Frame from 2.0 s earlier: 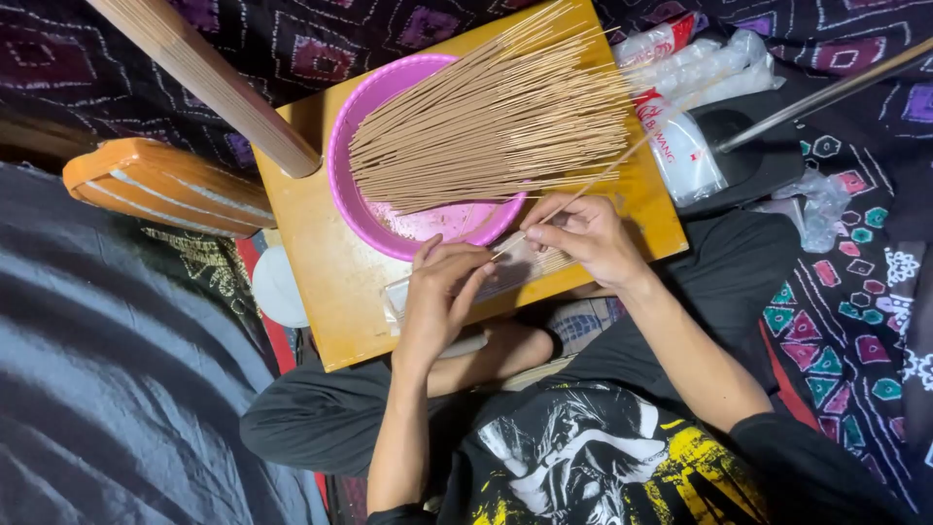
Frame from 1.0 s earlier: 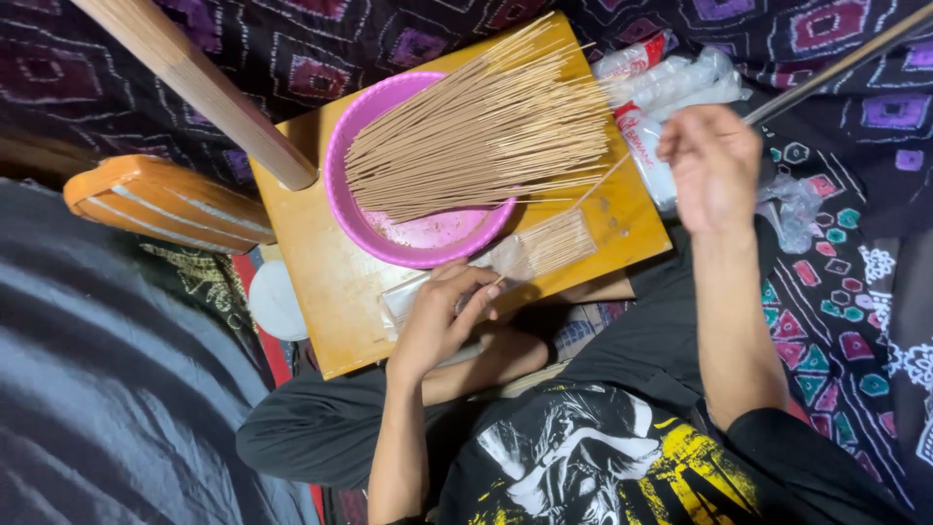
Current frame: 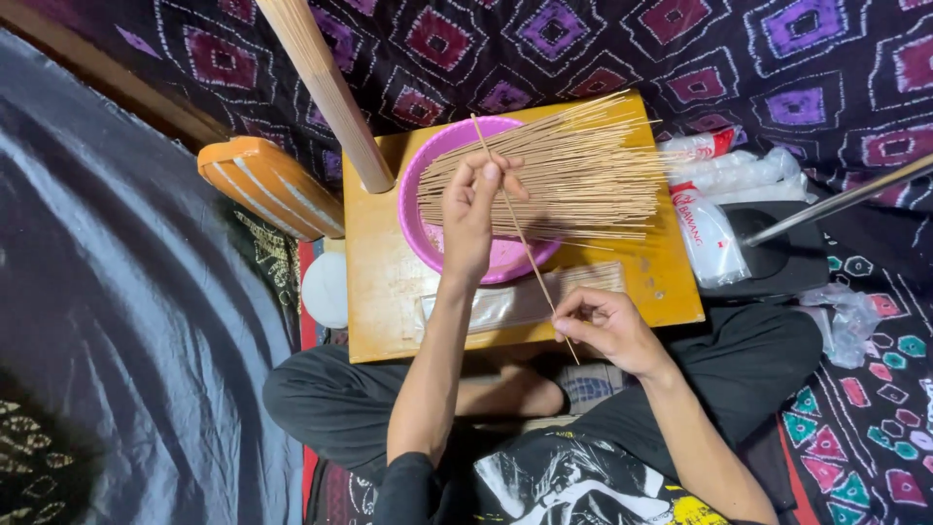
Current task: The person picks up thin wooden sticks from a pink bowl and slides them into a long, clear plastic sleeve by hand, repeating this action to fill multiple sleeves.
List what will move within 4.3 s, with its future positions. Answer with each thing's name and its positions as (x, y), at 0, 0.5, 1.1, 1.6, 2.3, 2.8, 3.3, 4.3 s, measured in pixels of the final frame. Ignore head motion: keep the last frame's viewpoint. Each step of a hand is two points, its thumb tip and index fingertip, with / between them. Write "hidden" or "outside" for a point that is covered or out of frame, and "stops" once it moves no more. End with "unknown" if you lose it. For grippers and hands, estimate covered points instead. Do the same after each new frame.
thin wooden stick: (525, 241) (547, 206) (486, 252) (532, 289) (718, 277) (695, 288) (627, 281) (590, 279)
left hand: (491, 162)/(505, 159) (574, 266)/(572, 248) (534, 273)/(524, 247) (476, 277)/(478, 275) (579, 279)/(576, 269) (583, 282)/(578, 275) (473, 302)/(473, 285) (498, 317)/(503, 287)
right hand: (553, 325)/(550, 322) (569, 299)/(569, 283) (558, 297)/(557, 284) (618, 307)/(607, 303) (805, 301)/(796, 286) (776, 304)/(767, 290) (716, 288)/(710, 279) (674, 279)/(669, 270)

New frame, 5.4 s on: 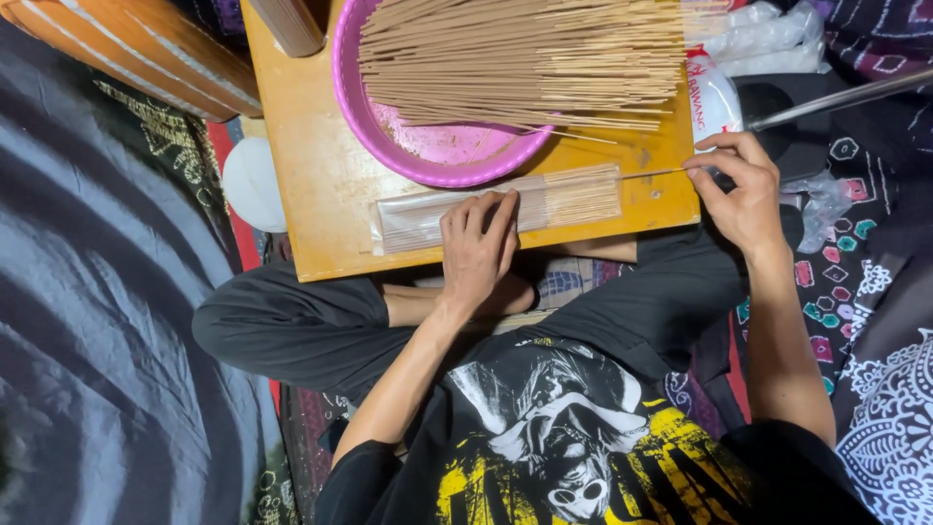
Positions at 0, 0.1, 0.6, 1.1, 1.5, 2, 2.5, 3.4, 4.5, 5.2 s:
thin wooden stick: (586, 179) (585, 180) (588, 179) (584, 179) (585, 180) (575, 179) (583, 170) (502, 175) hidden hidden
left hand: (512, 226)/(511, 189) (510, 227)/(509, 190) (514, 225)/(513, 188) (512, 221)/(516, 189) (513, 219)/(517, 193) (511, 220)/(516, 197) (515, 217)/(520, 195) (511, 203)/(515, 178) (520, 216)/(524, 184) (535, 217)/(542, 193)
right hand: (692, 174)/(690, 163) (692, 172)/(691, 162) (700, 176)/(697, 164) (706, 166)/(698, 165) (709, 166)/(702, 165) (686, 171)/(692, 162) (708, 167)/(708, 154) (604, 172)/(608, 152) (617, 182)/(624, 164) (625, 163)/(636, 139)

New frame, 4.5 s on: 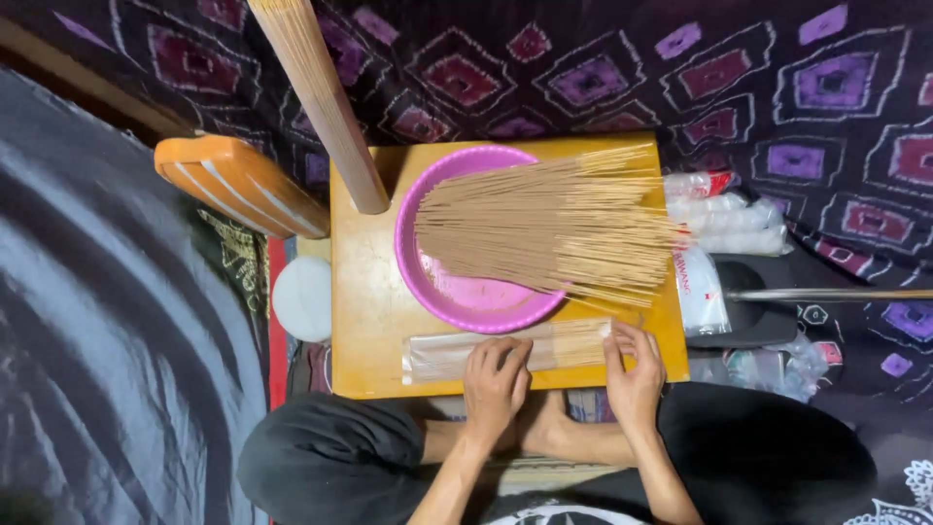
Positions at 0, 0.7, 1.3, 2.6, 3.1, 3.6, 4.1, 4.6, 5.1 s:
thin wooden stick: hidden hidden hidden hidden (490, 276) (473, 276) (541, 228) hidden hidden
thin wooden stick: hidden hidden hidden hidden hidden hidden (538, 304) (541, 280) (519, 277)
left hand: (522, 367)/(527, 341) (535, 367)/(542, 348) (525, 377)/(533, 359) (524, 370)/(508, 329) (547, 317)/(537, 291) (545, 306)/(540, 298) (457, 241)/(457, 236) (459, 241)/(457, 225) (512, 313)/(516, 298)
right hand: (608, 343)/(613, 329) (614, 327)/(623, 308) (619, 346)/(620, 335) (575, 305)/(570, 305) (562, 317)/(556, 311) (554, 322)/(550, 315) (637, 223)/(632, 221) (577, 279)/(583, 275) (600, 274)/(592, 271)

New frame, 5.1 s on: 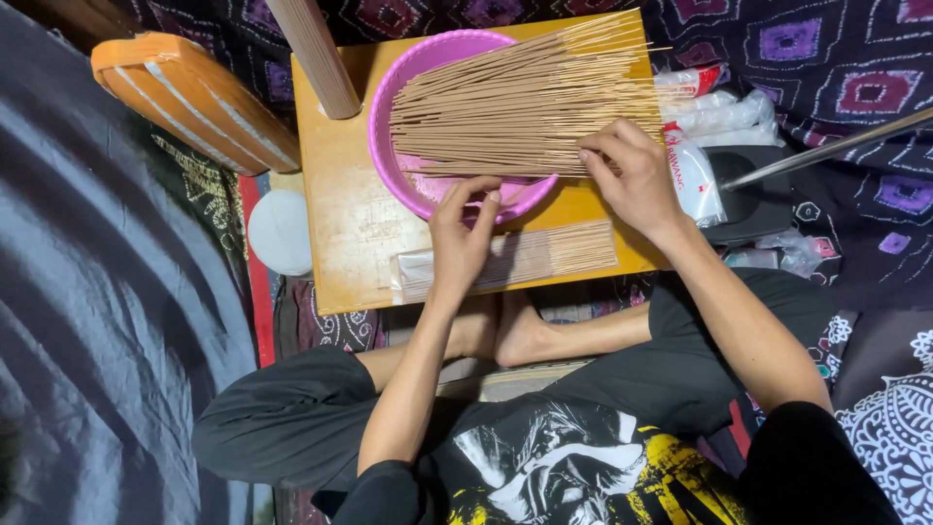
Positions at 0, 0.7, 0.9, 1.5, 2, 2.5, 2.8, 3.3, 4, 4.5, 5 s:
thin wooden stick: (503, 160) (475, 178) (504, 184) (463, 179) (512, 199) (501, 142) (533, 174) (542, 160) (638, 169) (647, 172) (498, 178)
left hand: (499, 197)/(501, 180) (518, 184)/(512, 174) (453, 174)/(450, 168) (547, 212)/(534, 194) (427, 165)/(424, 161) (558, 224)/(547, 212) (552, 206)/(544, 202) (459, 159)/(447, 163) (524, 252)/(525, 236) (531, 255)/(539, 243) (524, 236)/(536, 232)
right hand: (585, 154)/(578, 151) (562, 200)/(553, 197) (586, 203)/(577, 200) (549, 218)/(542, 207) (582, 228)/(576, 218) (557, 238)/(551, 221) (566, 264)/(558, 249) (550, 261)/(544, 248) (550, 226)/(547, 214) (573, 226)/(568, 212) (600, 224)/(579, 218)

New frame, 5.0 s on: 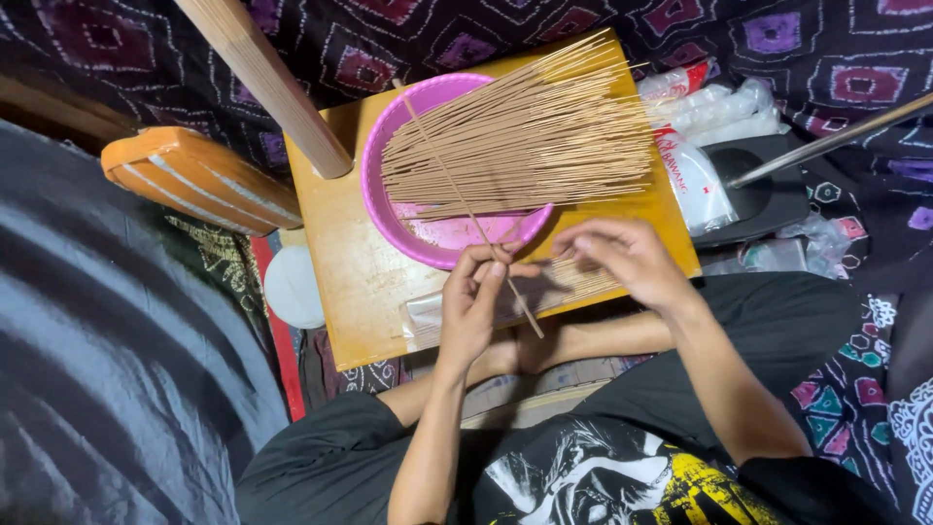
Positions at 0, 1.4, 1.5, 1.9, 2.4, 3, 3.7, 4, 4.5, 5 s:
thin wooden stick: (469, 211) (482, 248) (471, 267) (578, 265) (706, 250) (628, 254) (570, 269) (549, 268) (530, 271) (566, 264)
left hand: (502, 263)/(514, 258) (555, 271)/(534, 244) (565, 261)/(554, 247) (476, 268)/(471, 265) (586, 271)/(580, 264) (568, 289)/(570, 267) (483, 309)/(482, 288) (490, 307)/(488, 284) (493, 305)/(497, 289) (492, 312)/(494, 295)
right hand: (579, 240)/(559, 236) (582, 253)/(572, 249) (576, 258)/(563, 258) (662, 257)/(655, 251) (795, 261)/(785, 245) (723, 248)/(714, 240) (668, 255)/(659, 247) (646, 252)/(636, 243) (626, 253)/(618, 249) (656, 244)/(649, 238)

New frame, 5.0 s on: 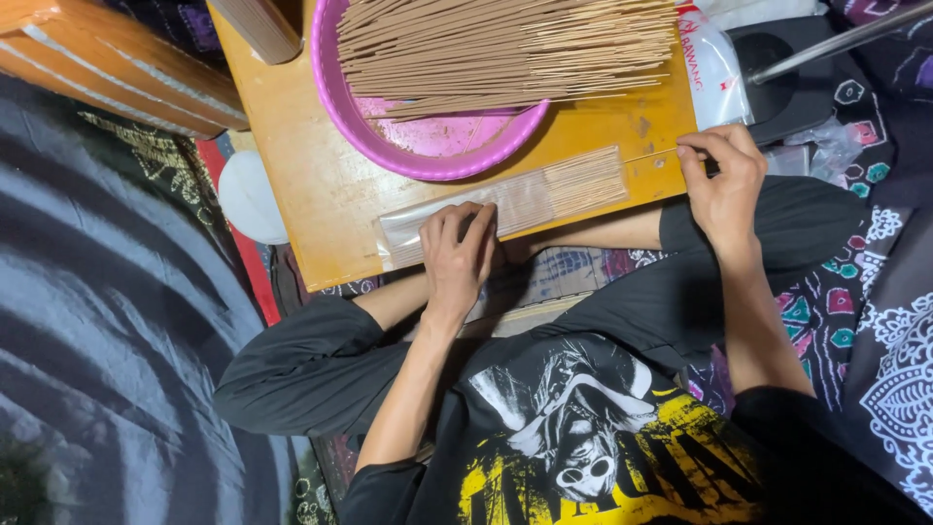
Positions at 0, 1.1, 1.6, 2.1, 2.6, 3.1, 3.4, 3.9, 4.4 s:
thin wooden stick: (576, 171) (511, 192) hidden hidden hidden hidden hidden hidden hidden
thin wooden stick: hidden hidden hidden (485, 105) (407, 137) (472, 153) (438, 127) (475, 157) (467, 168)
left hand: (490, 226)/(494, 208) (489, 224)/(494, 206) (486, 222)/(490, 205) (492, 226)/(491, 200) (515, 156)/(509, 145) (356, 147)/(357, 146) (405, 148)/(401, 153) (456, 141)/(448, 144) (418, 146)/(410, 160)
right hand: (684, 147)/(677, 140) (623, 164)/(614, 161) (611, 132)/(603, 132) (570, 84)/(569, 86) (527, 160)/(519, 159) (570, 157)/(566, 154) (549, 169)/(544, 159) (533, 209)/(524, 197) (558, 212)/(549, 205)

